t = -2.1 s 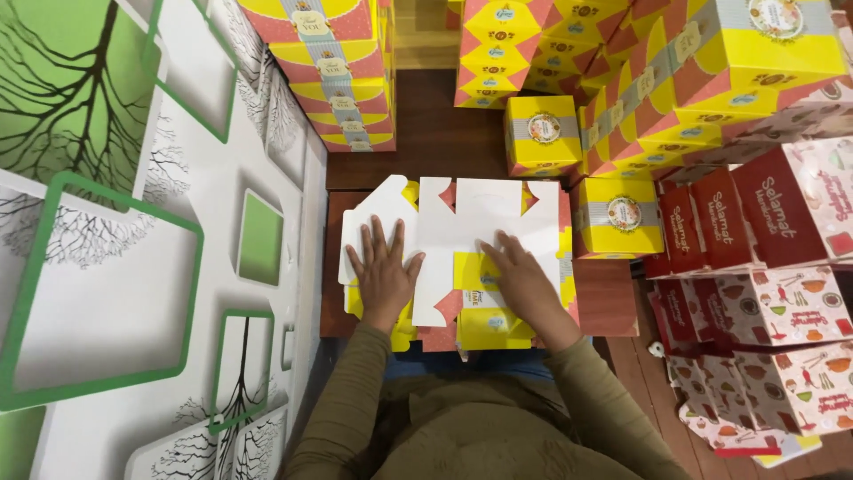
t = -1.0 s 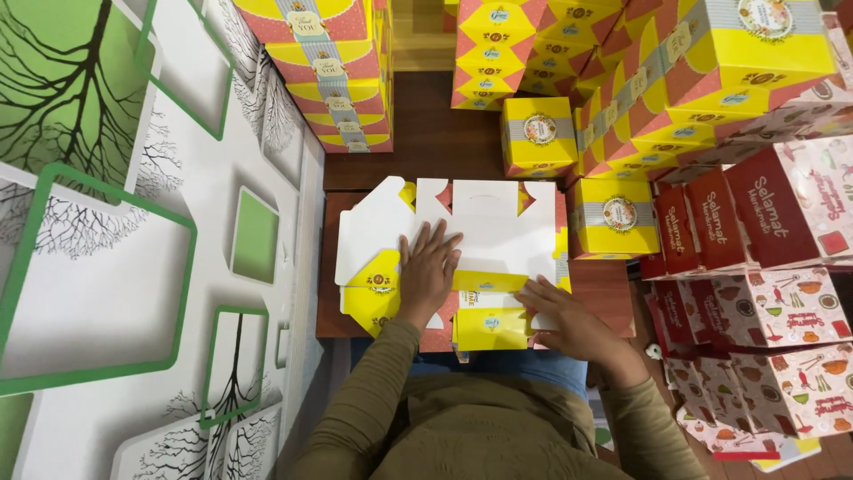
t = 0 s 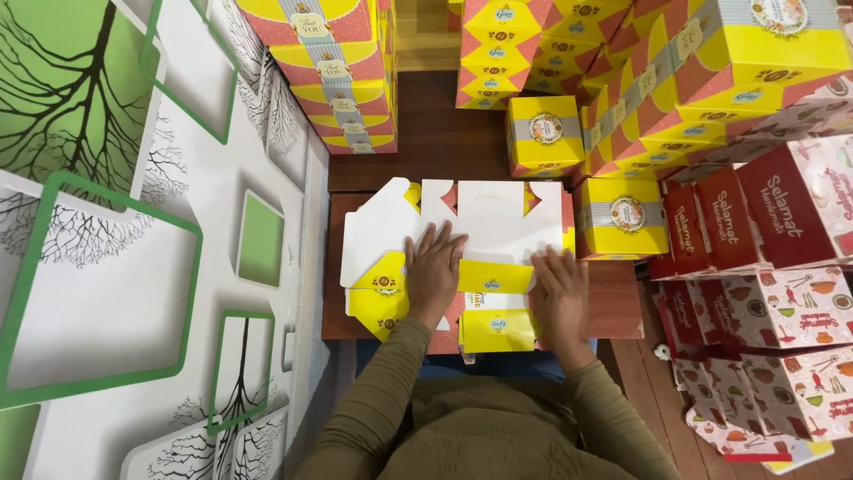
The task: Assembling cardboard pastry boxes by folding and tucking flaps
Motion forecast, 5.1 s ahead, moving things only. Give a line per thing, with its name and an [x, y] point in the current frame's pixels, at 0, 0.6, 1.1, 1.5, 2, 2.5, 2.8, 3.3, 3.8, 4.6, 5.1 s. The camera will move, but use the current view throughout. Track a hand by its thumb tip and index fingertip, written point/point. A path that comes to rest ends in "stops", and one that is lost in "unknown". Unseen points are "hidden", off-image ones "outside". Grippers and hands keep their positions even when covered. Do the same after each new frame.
left hand: [464, 246]/[467, 234] [452, 241]/[451, 223] [484, 266]/[462, 221] [483, 266]/[466, 225] [464, 285]/[462, 256] [417, 310]/[421, 303] [411, 319]/[421, 288] [410, 289]/[399, 252] [414, 233]/[384, 201] [413, 229]/[389, 205] [406, 230]/[392, 207]
right hand: [540, 274]/[531, 254] [501, 262]/[536, 223] [485, 244]/[493, 211] [480, 249]/[480, 221] [472, 252]/[476, 221] [472, 253]/[475, 221] [472, 253]/[475, 222] [472, 253]/[474, 222] [472, 255]/[475, 224] [433, 312]/[425, 279] [437, 275]/[433, 246]

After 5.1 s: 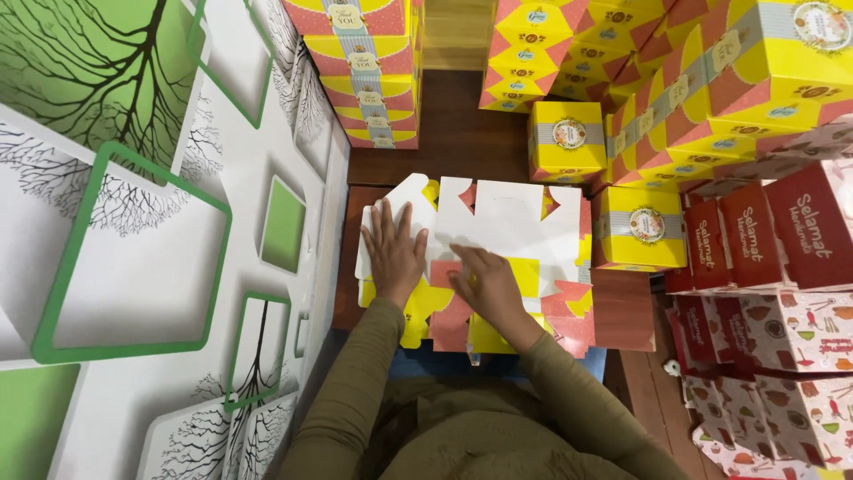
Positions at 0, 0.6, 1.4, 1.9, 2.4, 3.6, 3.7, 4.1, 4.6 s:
yellow and pink cardboard pastry box with white inside: [477, 241] [482, 245] [481, 247] [479, 245] [477, 244] [483, 256] stops
left hand: [423, 229]/[410, 205] [431, 244]/[418, 206] [462, 261]/[470, 238] [501, 304]/[493, 257] [520, 297]/[494, 259] [482, 231]/[478, 229] [485, 231]/[480, 230] [494, 238]/[478, 218] [495, 238]/[477, 218]
right hand: [452, 276]/[449, 246] [432, 247]/[420, 217] [549, 299]/[551, 275] [585, 258]/[586, 261] [516, 194]/[509, 167] [525, 226]/[533, 234] [533, 230]/[550, 233] [562, 192]/[573, 172] [575, 199]/[587, 212]

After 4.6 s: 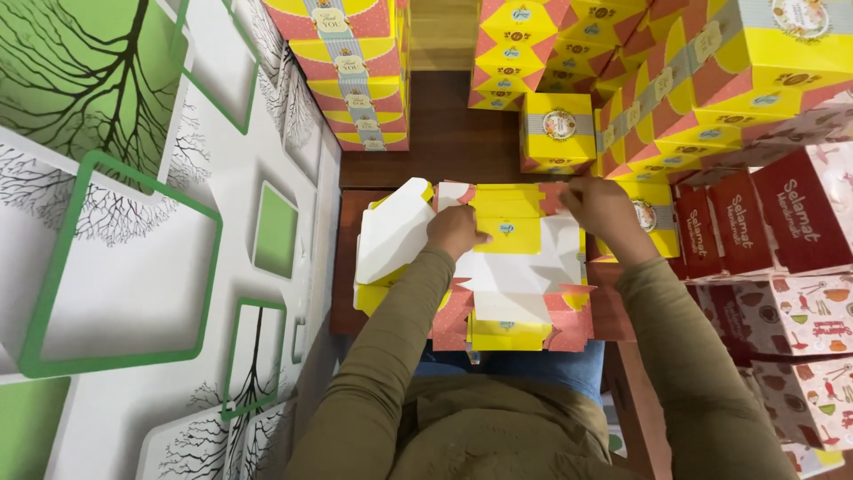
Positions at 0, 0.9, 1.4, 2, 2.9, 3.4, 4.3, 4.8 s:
left hand: [488, 236]/[470, 217] [487, 236]/[470, 217] [444, 175]/[438, 164] [448, 234]/[453, 210] [389, 196]/[385, 191] [390, 205]/[385, 181] [399, 225]/[381, 206] [429, 210]/[429, 177]
right hand: [566, 195]/[578, 208] [523, 210]/[524, 228] [523, 204]/[523, 222] [512, 218]/[517, 230] [472, 257]/[454, 229] stops

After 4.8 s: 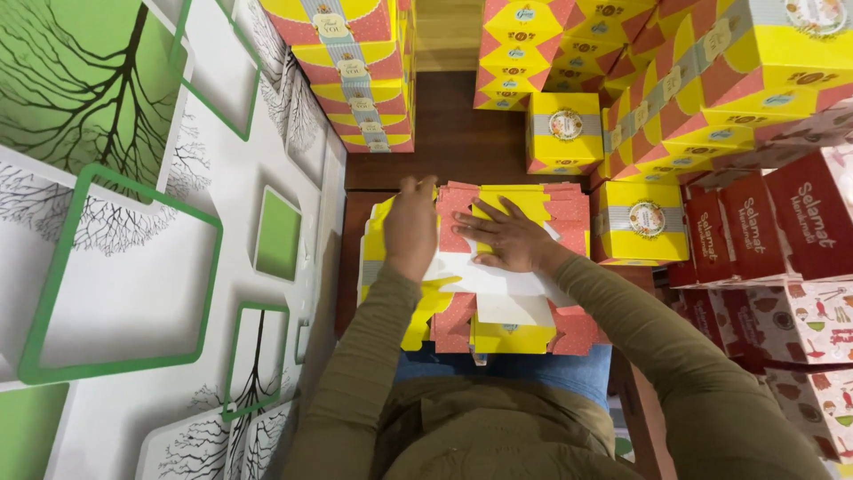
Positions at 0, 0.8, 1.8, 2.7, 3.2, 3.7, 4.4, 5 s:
yellow and pink cardboard pastry box with white inside: [482, 264] [474, 259] [473, 256] [472, 259] [472, 263] [475, 257] [478, 249] [474, 248]
left hand: [430, 213]/[431, 180] [393, 241]/[386, 240] [369, 244]/[364, 231] [452, 326]/[485, 314] [458, 327]/[484, 313] [481, 299]/[486, 291] [488, 277]/[486, 270] [491, 289]/[496, 284]
right hand: [475, 260]/[457, 231] [480, 249]/[477, 231] [481, 252]/[481, 250] [589, 310]/[580, 291] [580, 307]/[567, 303] [576, 316]/[563, 308] [548, 285]/[554, 281] [528, 289]/[530, 271]

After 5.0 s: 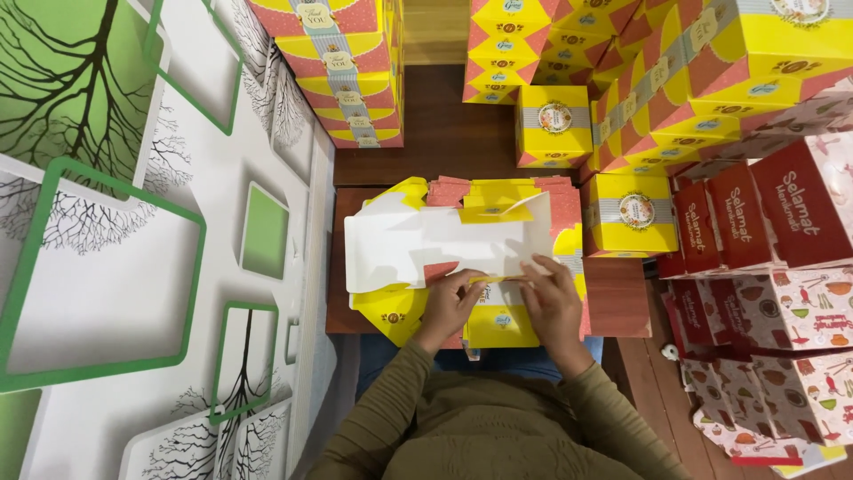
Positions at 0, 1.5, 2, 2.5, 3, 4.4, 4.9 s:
yellow and pink cardboard pastry box with white inside: [465, 241] [459, 242] [460, 238] [482, 183] [500, 236] [504, 204] [516, 213]
left hand: [483, 282]/[487, 277] [462, 218]/[482, 214] [484, 225]/[508, 226] [527, 254]/[527, 253] [477, 256]/[475, 277] [496, 274]/[504, 243] [478, 253]/[487, 214]
right hand: [520, 281]/[521, 263] [526, 220]/[521, 217] [531, 245]/[527, 231] [512, 260]/[517, 241] [552, 228]/[562, 195] [513, 257]/[503, 250] [511, 260]/[508, 264]

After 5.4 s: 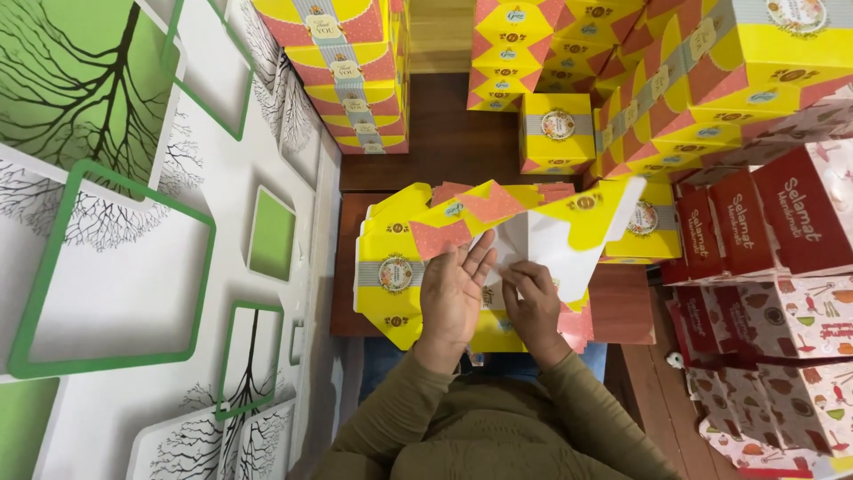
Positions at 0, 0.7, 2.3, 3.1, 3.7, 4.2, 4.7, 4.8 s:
yellow and pink cardboard pastry box with white inside: [520, 233] [495, 240] [519, 260] [467, 281] [488, 272] [501, 276] [490, 275] [492, 275]
left hand: [450, 248]/[468, 240] [466, 269]/[486, 266] [477, 277]/[518, 277] [391, 260]/[408, 222] [470, 265]/[459, 225] [488, 269]/[477, 229] [480, 265]/[463, 224] [478, 266]/[463, 225]
right hand: [506, 274]/[501, 271] [532, 253]/[521, 265] [514, 284]/[519, 265] [506, 281]/[500, 286] [495, 276]/[488, 269] [521, 249]/[516, 261] [505, 266]/[510, 284] [505, 264]/[511, 281]

